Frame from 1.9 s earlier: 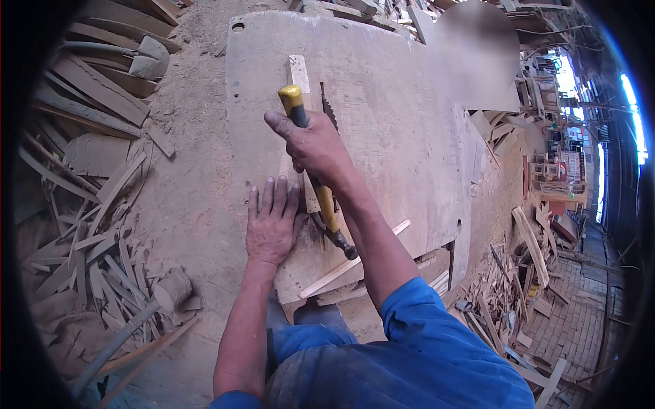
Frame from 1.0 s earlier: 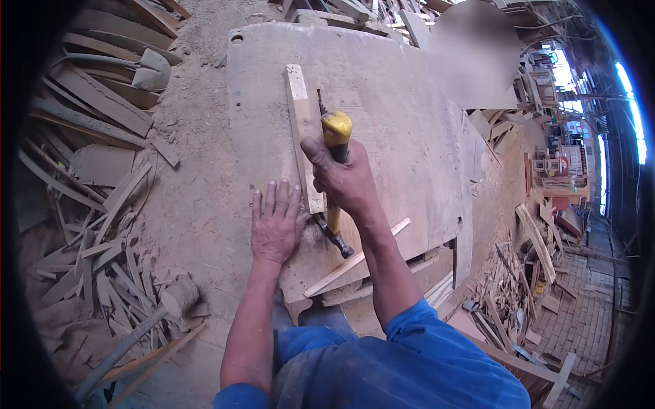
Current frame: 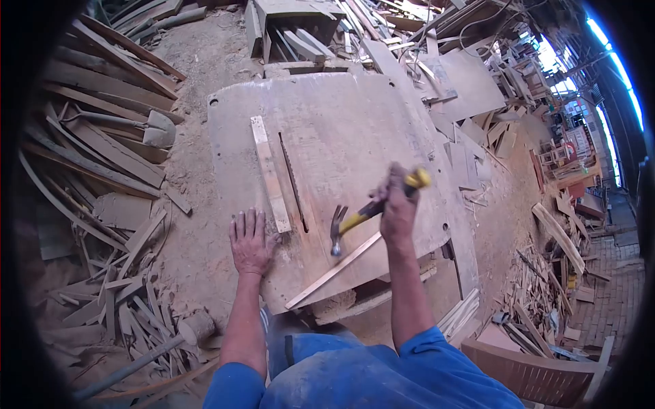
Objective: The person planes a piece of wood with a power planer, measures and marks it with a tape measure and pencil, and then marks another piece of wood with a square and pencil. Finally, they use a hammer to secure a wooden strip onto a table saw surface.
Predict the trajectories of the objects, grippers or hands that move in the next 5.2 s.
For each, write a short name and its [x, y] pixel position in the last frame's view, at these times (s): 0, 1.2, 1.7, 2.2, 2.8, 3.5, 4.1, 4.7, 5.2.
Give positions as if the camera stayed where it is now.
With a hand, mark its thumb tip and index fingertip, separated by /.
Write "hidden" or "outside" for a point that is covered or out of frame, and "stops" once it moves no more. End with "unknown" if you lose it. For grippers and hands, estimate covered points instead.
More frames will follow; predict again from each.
claw hammer with yellow and black handle: [370, 210] [362, 242] [268, 117] [252, 123] [251, 119] [250, 111] [243, 104] [245, 109] [238, 84]
left hand: [276, 235]/[260, 212] [278, 234]/[257, 208] [277, 238]/[257, 210] [276, 237]/[254, 208] [281, 220]/[251, 202] [282, 220]/[259, 203] [280, 220]/[259, 202] [281, 220]/[258, 201] [291, 227]/[261, 201]
right hand: [393, 170]/[386, 179] [358, 277]/[373, 273] [276, 150]/[287, 132] [261, 151]/[265, 127] [266, 148]/[266, 125] [266, 132]/[263, 113] [253, 120]/[255, 113] [261, 126]/[262, 117] [249, 69]/[264, 74]

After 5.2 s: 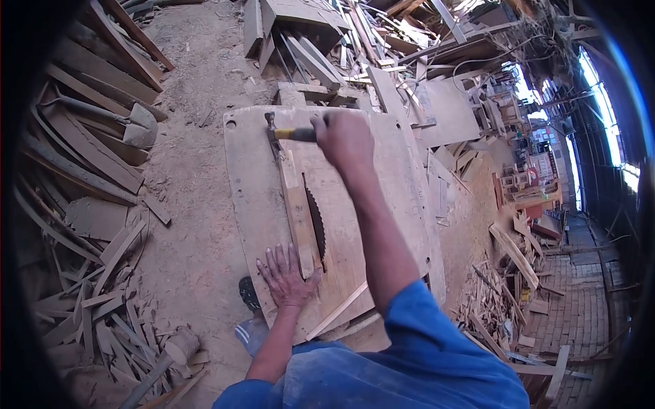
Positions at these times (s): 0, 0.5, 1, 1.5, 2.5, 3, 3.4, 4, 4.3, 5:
claw hammer with yellow and black handle: [295, 134] [316, 153] [398, 269] [379, 341] [339, 294] [351, 302] [339, 303] [361, 293] [351, 291] [346, 293]
thick pale wooden strip: [299, 213] [302, 212] [296, 213] [282, 201] [224, 335] [229, 260] hidden hidden hidden hidden
left hand: [318, 271]/[288, 246] [313, 269]/[294, 252] [312, 246]/[293, 231] [311, 237]/[294, 226] [234, 340]/[237, 343] [265, 282]/[222, 281] [272, 274]/[235, 279] [272, 274]/[241, 276] stops
right hand: [314, 121]/[326, 130] [336, 161]/[332, 171] [399, 320]/[394, 299] [382, 362]/[383, 358] [342, 309]/[346, 286] [348, 314]/[354, 295] [340, 316]/[344, 296] [352, 308]/[352, 309] [345, 307]/[346, 306] [342, 303]/[344, 308]

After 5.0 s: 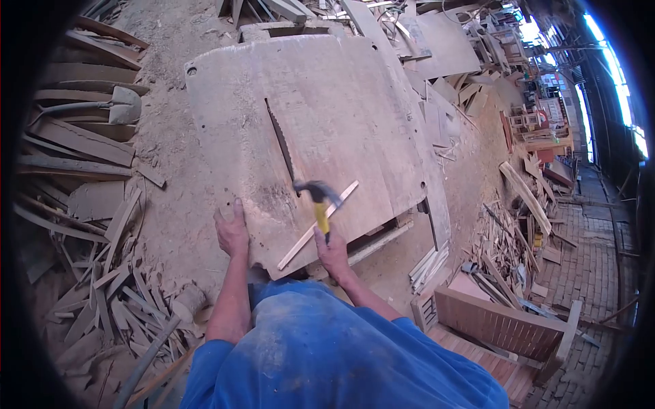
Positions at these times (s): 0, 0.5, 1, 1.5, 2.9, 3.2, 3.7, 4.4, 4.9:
claw hammer with yellow and black handle: [321, 217] [318, 211] [300, 216] [260, 134] [248, 112] [251, 112] [266, 141] [313, 212] [320, 216]
right hand: [316, 228]/[322, 234] [312, 228]/[319, 230] [298, 230]/[307, 227] [262, 160]/[271, 127] [250, 125]/[259, 100] [256, 129]/[264, 101] [270, 169]/[276, 137] [316, 235]/[319, 210] [327, 237]/[325, 213]

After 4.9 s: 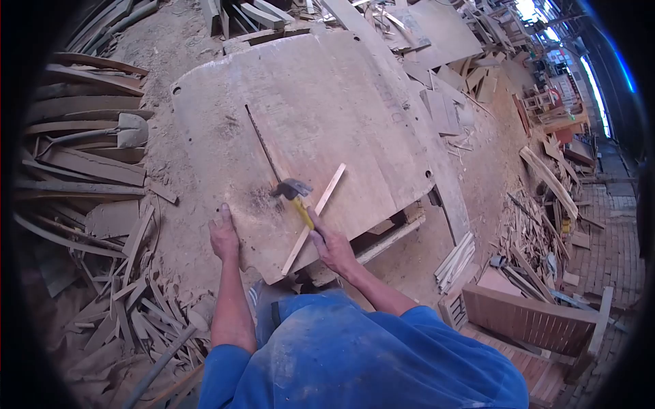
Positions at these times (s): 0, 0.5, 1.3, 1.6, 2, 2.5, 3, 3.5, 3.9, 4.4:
claw hammer with yellow and black handle: [305, 215] [310, 222] [392, 283] [443, 284] [473, 248] [479, 234] [482, 234] [476, 235] [477, 238] [474, 241]
thick pale wooden strip: hidden hidden hidden [173, 264] [254, 270] [456, 185] [448, 184] stops
left hand: [227, 206]/[209, 222] [228, 206]/[207, 220] [216, 211]/[207, 221] [193, 270]/[181, 278] [284, 287]/[265, 287] [452, 209]/[443, 206] [451, 197]/[441, 191] [425, 250]/[418, 246] [319, 277]/[304, 273] [298, 257]/[294, 258]
right hand: [314, 236]/[310, 212] [310, 238]/[307, 213] [370, 282]/[376, 264] [424, 285]/[429, 279] [459, 247]/[463, 241] [458, 237]/[463, 227] [457, 235]/[464, 224] [456, 235]/[461, 224] [455, 238]/[468, 227] [418, 271]/[418, 263]

